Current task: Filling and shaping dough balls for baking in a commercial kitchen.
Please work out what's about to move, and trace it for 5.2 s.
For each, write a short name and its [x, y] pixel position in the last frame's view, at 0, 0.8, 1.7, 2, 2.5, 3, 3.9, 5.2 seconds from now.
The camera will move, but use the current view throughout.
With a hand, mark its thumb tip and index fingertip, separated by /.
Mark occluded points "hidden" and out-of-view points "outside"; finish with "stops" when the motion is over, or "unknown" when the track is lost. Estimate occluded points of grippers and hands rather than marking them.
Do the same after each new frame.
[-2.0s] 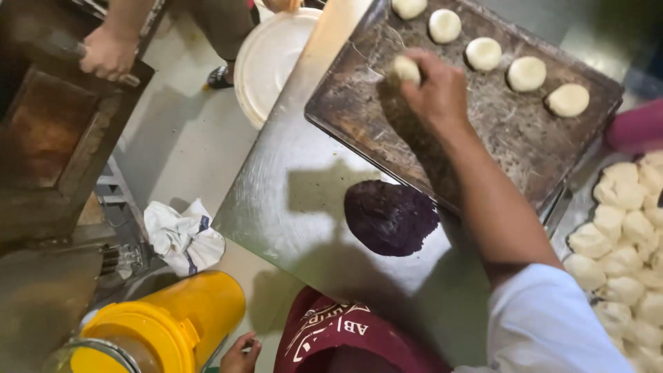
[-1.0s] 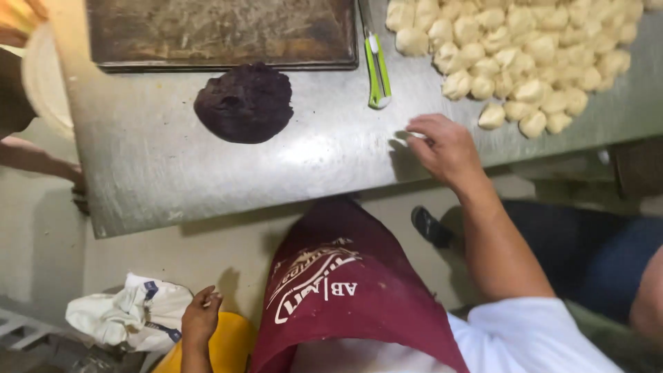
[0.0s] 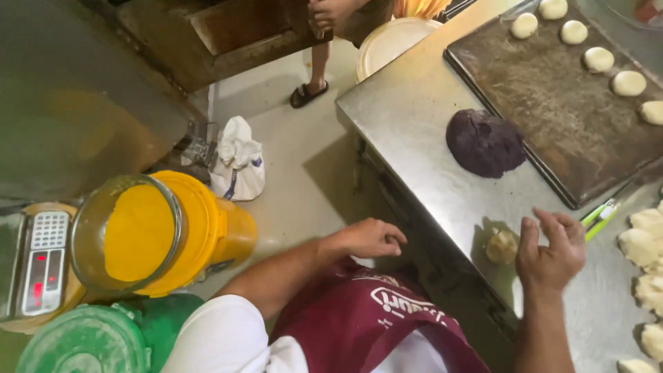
pale dough ball: [501, 246] [481, 253] [420, 179] [462, 183] [493, 212] [490, 237] [520, 228] [543, 64]
small piece of purple filling: hidden hidden [532, 175] [461, 187] [495, 211] hidden hidden hidden
left hand: [399, 258]/[406, 248] [482, 260]/[475, 250] [423, 199]/[427, 177] [466, 177]/[468, 175] [491, 231]/[493, 189] [485, 240]/[499, 221] [415, 98]/[420, 90] [402, 174]/[406, 171]
right hand: [518, 227]/[524, 217] [493, 172]/[499, 152] [522, 183]/[545, 171] [481, 190]/[484, 167] [503, 223]/[508, 204] [496, 244]/[511, 214] [517, 237]/[518, 229] unknown

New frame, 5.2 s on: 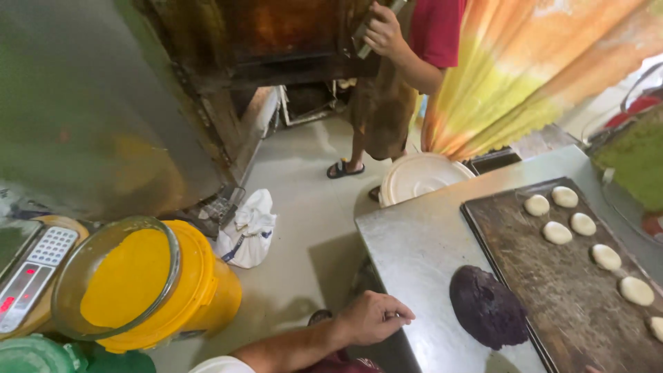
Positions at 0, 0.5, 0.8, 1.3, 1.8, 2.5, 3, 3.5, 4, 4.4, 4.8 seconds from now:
pale dough ball: hidden hidden hidden hidden hidden outside outside outside [432, 308] [468, 326] [480, 366]
small piece of purple filling: hidden hidden hidden hidden hidden hidden hidden hidden [546, 356] [474, 318] [492, 362]
left hand: [407, 317]/[412, 315] [352, 270]/[359, 270] [318, 228]/[325, 228] [311, 223]/[318, 224] [329, 250]/[340, 249] [436, 361]/[450, 357] outside outside [445, 309]/[446, 303] [478, 320]/[487, 317] [469, 368]/[497, 334]

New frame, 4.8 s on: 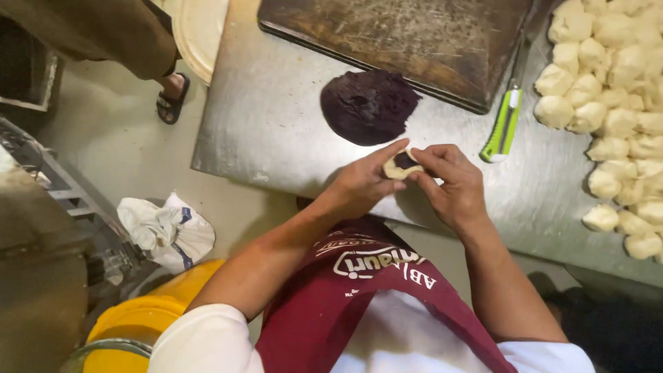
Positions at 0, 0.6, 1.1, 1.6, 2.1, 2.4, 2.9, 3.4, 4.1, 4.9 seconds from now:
pale dough ball: [402, 164] [408, 180] [427, 115] [452, 31] outside stops
pale dough ball: [601, 218] [601, 218] [601, 218] [601, 218] [601, 218] [577, 215] [502, 195] [380, 180] [385, 143] [428, 175]
left hand: [395, 183]/[391, 131] [407, 186]/[411, 148] [321, 171]/[300, 137] [235, 105]/[230, 91] [246, 83]/[243, 69] [337, 136]/[335, 122] [445, 202]/[446, 193] [381, 198]/[386, 173] [383, 136]/[386, 131] [434, 180]/[432, 165]
right hand: [405, 173]/[406, 149] [420, 184]/[415, 154] [379, 155]/[371, 149] [437, 40]/[448, 14] [544, 131]/[551, 122] [578, 214]/[581, 211] [456, 169]/[456, 152] [403, 115]/[404, 91] [409, 153]/[405, 125] [439, 179]/[438, 168]

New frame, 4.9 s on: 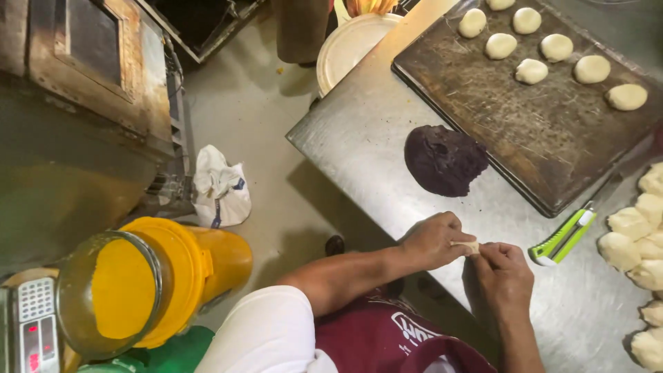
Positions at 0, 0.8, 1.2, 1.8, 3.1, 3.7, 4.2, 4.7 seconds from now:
pale dough ball: [468, 248] [467, 256] [467, 260] [553, 109] stops
pale dough ball: hidden hidden hidden hidden [432, 253] [428, 224] [475, 248] [470, 279]
left hand: [472, 252]/[476, 239] [437, 247]/[448, 217] [375, 153]/[382, 139] [375, 102]/[378, 95] [428, 254]/[441, 238] [433, 198]/[436, 205] [469, 265]/[488, 233] [471, 275]/[477, 271]
right hand: [477, 256]/[481, 246] [455, 210]/[452, 203] [470, 247]/[478, 238] [611, 201]/[615, 195] [448, 201]/[465, 182] [456, 217]/[472, 206] [485, 267]/[490, 257] [484, 282]/[488, 270]

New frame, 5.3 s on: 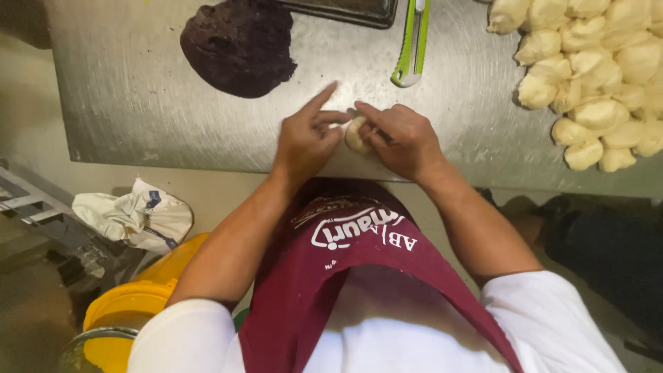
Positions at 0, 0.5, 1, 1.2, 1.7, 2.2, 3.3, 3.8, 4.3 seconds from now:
pale dough ball: [357, 135] [351, 141] outside outside stops
pale dough ball: hidden hidden hidden hidden hidden [422, 111] [196, 131] [281, 89] [339, 109]
small piece of purple filling: hidden hidden hidden hidden hidden hidden hidden [294, 95] [346, 110]
left hand: [344, 136]/[340, 98] [200, 74]/[194, 50] [127, 1]/outside [127, 16]/[126, 3] [254, 115]/[258, 104] [305, 154]/[307, 139] [198, 120]/[207, 107] [284, 81]/[303, 72] [347, 130]/[336, 76]
right hand: [365, 131]/[359, 105] [350, 143]/[347, 123] outside outside outside [443, 99]/[450, 79] [299, 68]/[293, 50] [311, 92]/[297, 63] [357, 117]/[353, 99]

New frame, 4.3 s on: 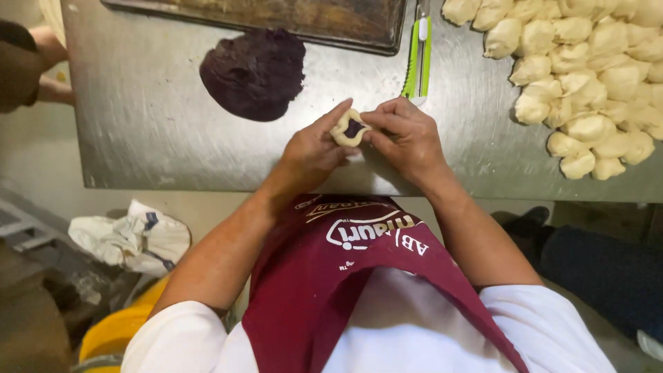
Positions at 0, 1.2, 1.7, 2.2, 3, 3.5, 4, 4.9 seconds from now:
pale dough ball: [349, 128] [359, 142] [362, 149] outside outside stops
pale dough ball: hidden hidden hidden hidden [500, 20] [397, 140] [408, 146] [119, 179]
left hand: [354, 147]/[342, 97] [346, 142]/[336, 112] [191, 144]/[183, 129] [97, 124]/[84, 107] [283, 141]/[290, 135] [332, 181]/[335, 170] [407, 140]/[395, 133] [123, 174]/[128, 168]
right hand: [363, 135]/[360, 118] [350, 114]/[346, 95] [360, 149]/[361, 136] outside [505, 39]/[503, 23] [393, 140]/[386, 125] [385, 76]/[376, 60] [294, 46]/[286, 33]

